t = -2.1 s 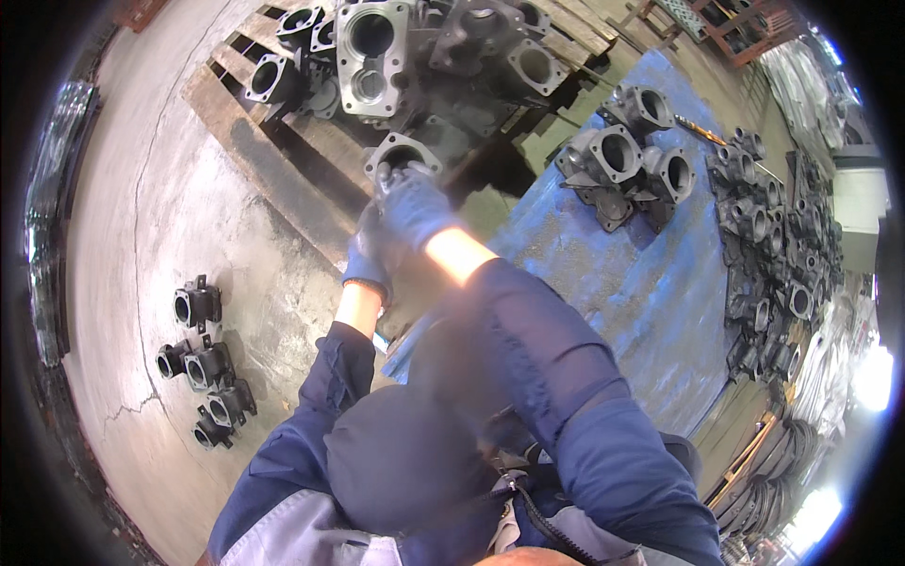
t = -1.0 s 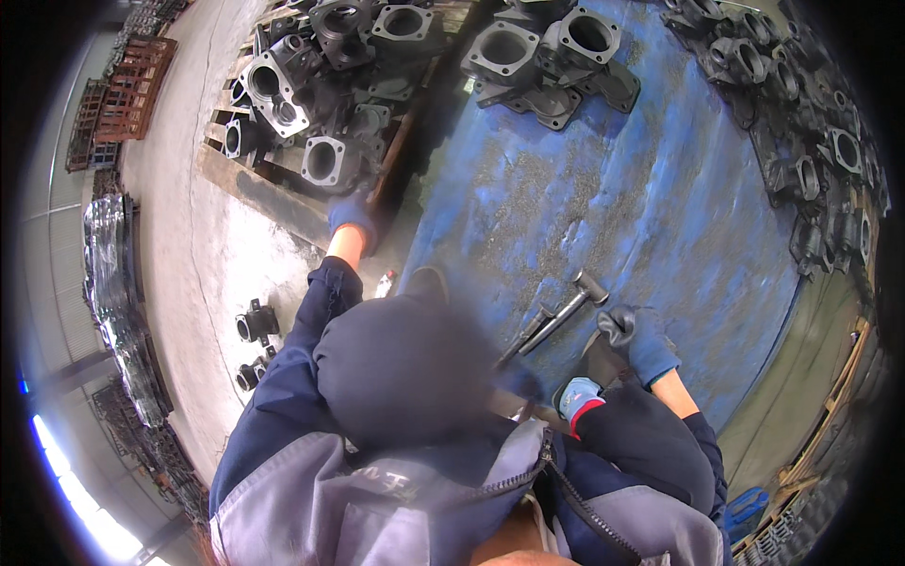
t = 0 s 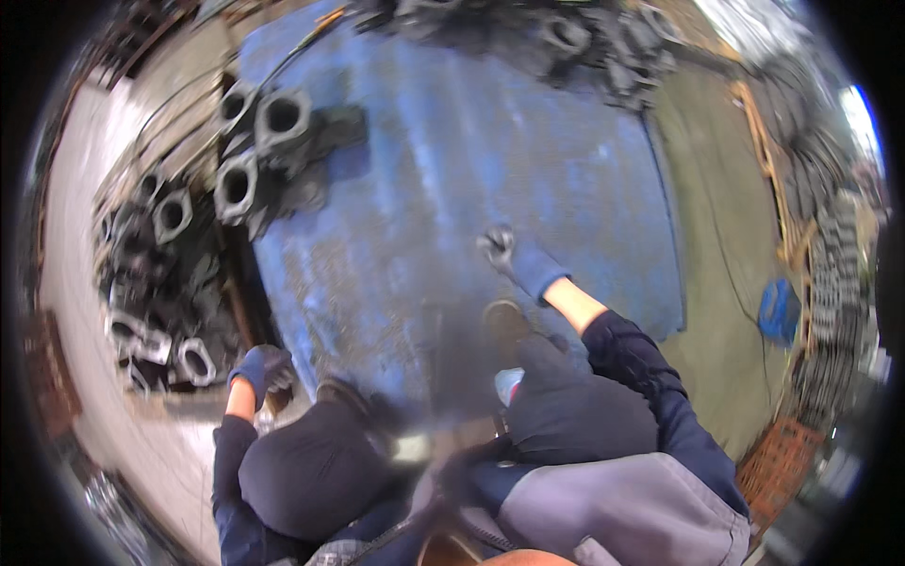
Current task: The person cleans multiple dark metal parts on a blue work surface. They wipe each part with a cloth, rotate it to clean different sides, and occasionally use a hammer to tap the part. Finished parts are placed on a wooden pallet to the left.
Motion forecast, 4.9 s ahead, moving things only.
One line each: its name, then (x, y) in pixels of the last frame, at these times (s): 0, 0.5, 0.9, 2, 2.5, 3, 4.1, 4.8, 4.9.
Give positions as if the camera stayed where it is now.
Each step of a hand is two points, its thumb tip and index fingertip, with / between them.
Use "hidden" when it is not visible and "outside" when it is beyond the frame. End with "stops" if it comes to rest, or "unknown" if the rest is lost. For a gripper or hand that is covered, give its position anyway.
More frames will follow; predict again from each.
dark cast metal housing with square flange: hidden (561, 49) (550, 50) (477, 248) (488, 249) (481, 250) (482, 278) (471, 243) (465, 240)
left hand: (289, 353)/(289, 365) (354, 327)/(355, 313) (383, 323)/(384, 315) (428, 280)/(440, 279) (433, 262)/(434, 278) (407, 253)/(422, 283) (452, 279)/(453, 285) (420, 252)/(425, 259) (413, 248)/(417, 254)
right hand: (489, 249)/(488, 242) (553, 69)/(559, 49) (545, 45)/(552, 55) (492, 212)/(490, 208) (529, 218)/(513, 227) (517, 240)/(512, 240) (528, 251)/(531, 246) (503, 235)/(499, 222) (503, 235)/(499, 227)

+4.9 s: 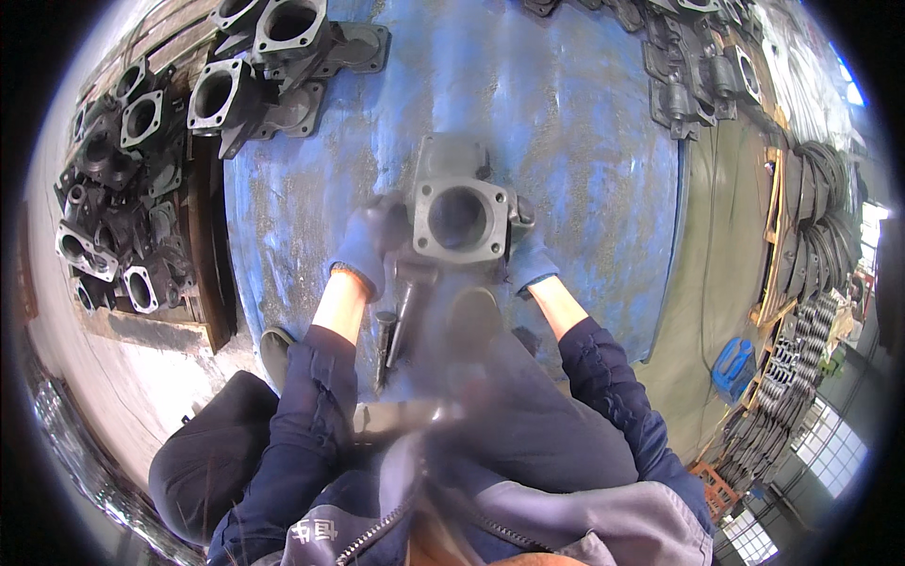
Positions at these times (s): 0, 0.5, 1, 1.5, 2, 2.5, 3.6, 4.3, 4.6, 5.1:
dark cast metal housing with square flange: (460, 207) (442, 200) stops
small flat metal scraper: (539, 285) (539, 285) (561, 272) (596, 354) (634, 363) (633, 359) (696, 206) (214, 336) stops
left hand: (400, 200)/(402, 207) (359, 168)/(362, 165) (360, 147)/(358, 166) (154, 286)/(157, 272) (89, 331)/(99, 313) (90, 334)/(99, 321) (232, 386)/(235, 389) (260, 380)/(262, 376) (255, 379)/(258, 372) (252, 380)/(252, 367)
right hand: (500, 210)/(497, 200) (564, 181)/(563, 174) (543, 282)/(546, 275) (595, 358)/(600, 359) (625, 365)/(629, 363) (627, 358)/(631, 350) (686, 218)/(701, 183) (232, 329)/(231, 323) (241, 330)/(235, 322) (239, 327)/(234, 321)

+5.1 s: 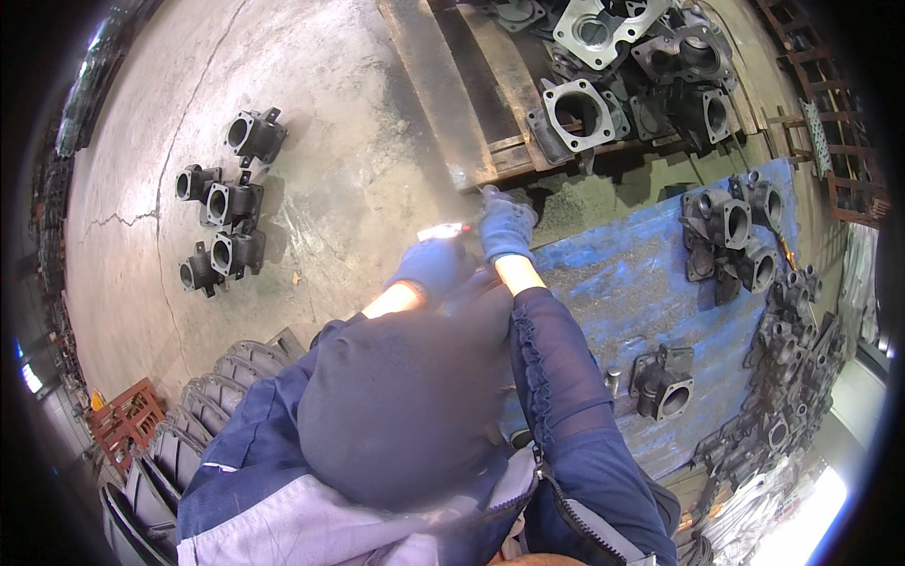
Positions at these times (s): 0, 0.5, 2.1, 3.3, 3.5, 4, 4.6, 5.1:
small flat metal scraper: (481, 190) (479, 189) (671, 376) (671, 369) (672, 368) (672, 368) (728, 347) (500, 188)
left hand: (467, 262)/(461, 244) (469, 264)/(463, 242) (659, 385)/(655, 353) (645, 379)/(647, 356) (642, 377)/(643, 354) (648, 381)/(647, 357) (535, 302)/(525, 291) (481, 289)/(471, 283)
right hand: (489, 210)/(487, 197) (485, 212)/(483, 199) (664, 387)/(669, 373) (665, 381)/(673, 369) (665, 383)/(669, 370) (672, 378)/(668, 368) (726, 365)/(724, 350) (508, 197)/(499, 189)

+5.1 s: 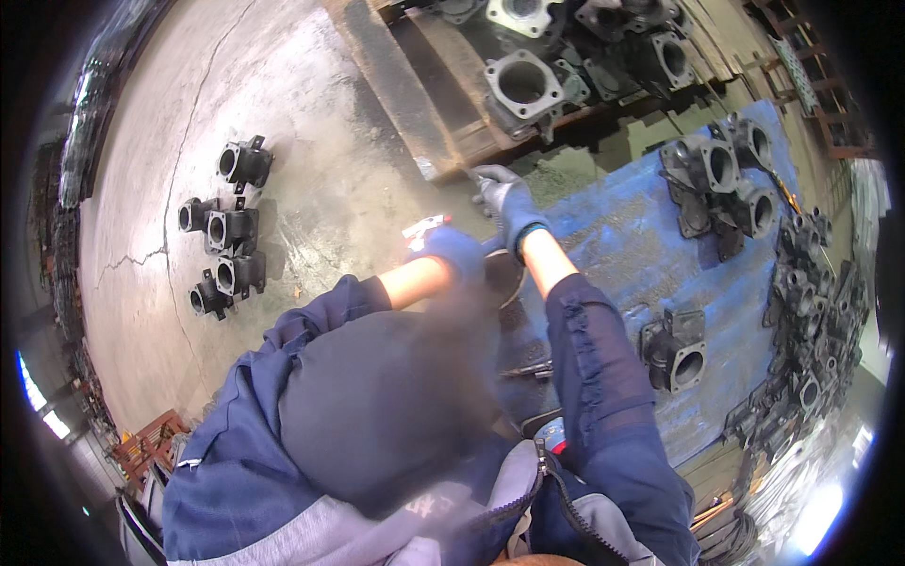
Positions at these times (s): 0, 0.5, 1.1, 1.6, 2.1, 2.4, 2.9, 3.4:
small flat metal scraper: (471, 174) (448, 178) (468, 163) (753, 318) (689, 338) (685, 332) stops
left hand: (466, 275)/(457, 272) (453, 279)/(449, 276) (485, 276)/(479, 263) (640, 336)/(645, 292) (663, 360)/(658, 316) (659, 355)/(649, 322) (660, 357)/(648, 320) (654, 352)/(648, 319)
right hand: (480, 182)/(471, 175) (454, 183)/(449, 175) (491, 171)/(478, 163) (760, 351)/(752, 319) (686, 358)/(686, 343) (684, 348)/(685, 332) (677, 346)/(676, 337) (677, 347)/(675, 340)

